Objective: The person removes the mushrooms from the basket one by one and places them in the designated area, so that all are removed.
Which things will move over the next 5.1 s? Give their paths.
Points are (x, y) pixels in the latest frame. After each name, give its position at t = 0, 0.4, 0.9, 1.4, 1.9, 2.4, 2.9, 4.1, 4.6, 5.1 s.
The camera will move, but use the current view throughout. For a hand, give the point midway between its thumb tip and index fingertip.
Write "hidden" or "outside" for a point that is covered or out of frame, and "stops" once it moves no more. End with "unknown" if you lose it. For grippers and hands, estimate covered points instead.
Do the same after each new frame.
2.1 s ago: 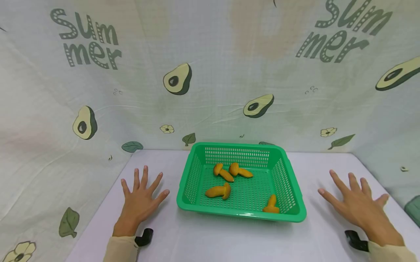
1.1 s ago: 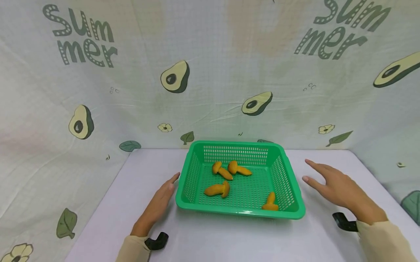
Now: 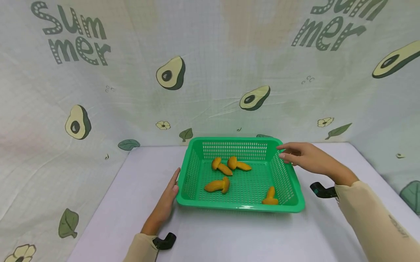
yellow mushroom: (270, 197) (270, 197) (270, 197) (270, 197) (270, 197) (270, 197) (273, 199) (264, 185) (257, 177) (251, 170)
right hand: (282, 154) (267, 159) (258, 174) (262, 191) (268, 199) (273, 199) (277, 200) (264, 185) (254, 176) (250, 168)

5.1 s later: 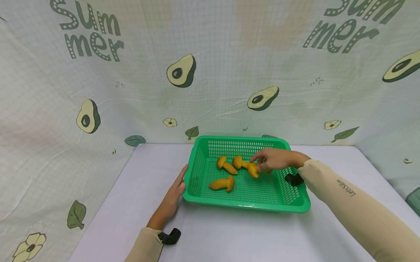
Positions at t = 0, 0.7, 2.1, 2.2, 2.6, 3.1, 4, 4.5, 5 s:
yellow mushroom: (257, 170) (254, 161) (272, 147) (275, 146) (286, 145) (300, 150) (310, 153) (313, 154) (314, 158)
right hand: (256, 168) (254, 158) (272, 141) (275, 141) (289, 140) (303, 144) (316, 147) (319, 148) (320, 153)

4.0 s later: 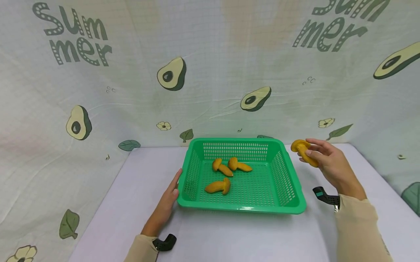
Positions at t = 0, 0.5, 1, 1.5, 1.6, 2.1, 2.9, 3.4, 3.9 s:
yellow mushroom: (304, 152) (308, 154) (309, 157) (311, 162) (311, 163) (311, 165) (309, 166) stops
right hand: (310, 146) (313, 147) (314, 152) (315, 156) (315, 157) (315, 159) (314, 161) (313, 160) (315, 163)

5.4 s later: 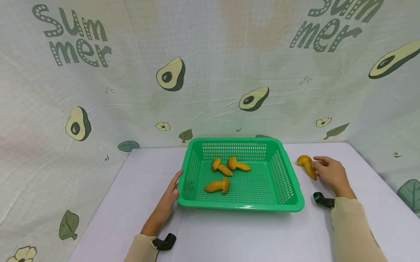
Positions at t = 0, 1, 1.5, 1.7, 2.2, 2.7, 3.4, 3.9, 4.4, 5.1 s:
right hand: (319, 162) (321, 156) (314, 153) (312, 151) (305, 148) (297, 140) (280, 138) (265, 137) (253, 140) (242, 144)

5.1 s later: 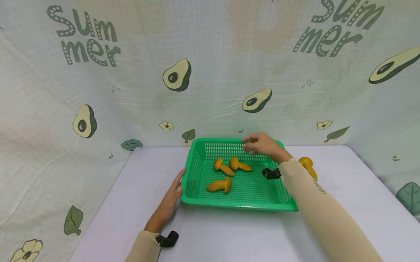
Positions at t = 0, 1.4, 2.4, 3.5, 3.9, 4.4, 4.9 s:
right hand: (244, 145) (241, 156) (236, 162) (237, 165) (237, 165) (237, 164) (237, 160)

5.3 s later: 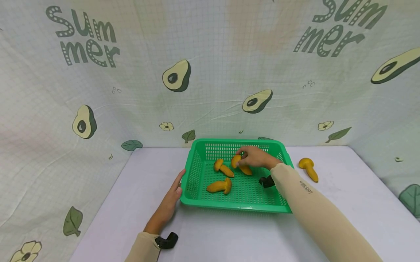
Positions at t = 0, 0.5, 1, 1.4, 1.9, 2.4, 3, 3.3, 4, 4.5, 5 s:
yellow mushroom: (241, 164) (241, 163) (241, 159) (242, 157) (242, 156) (242, 155) (243, 154) (246, 148) (253, 143) (259, 141) (262, 141)
right hand: (237, 161) (238, 159) (238, 155) (239, 152) (239, 150) (239, 150) (240, 148) (244, 143) (252, 136) (258, 134) (261, 133)

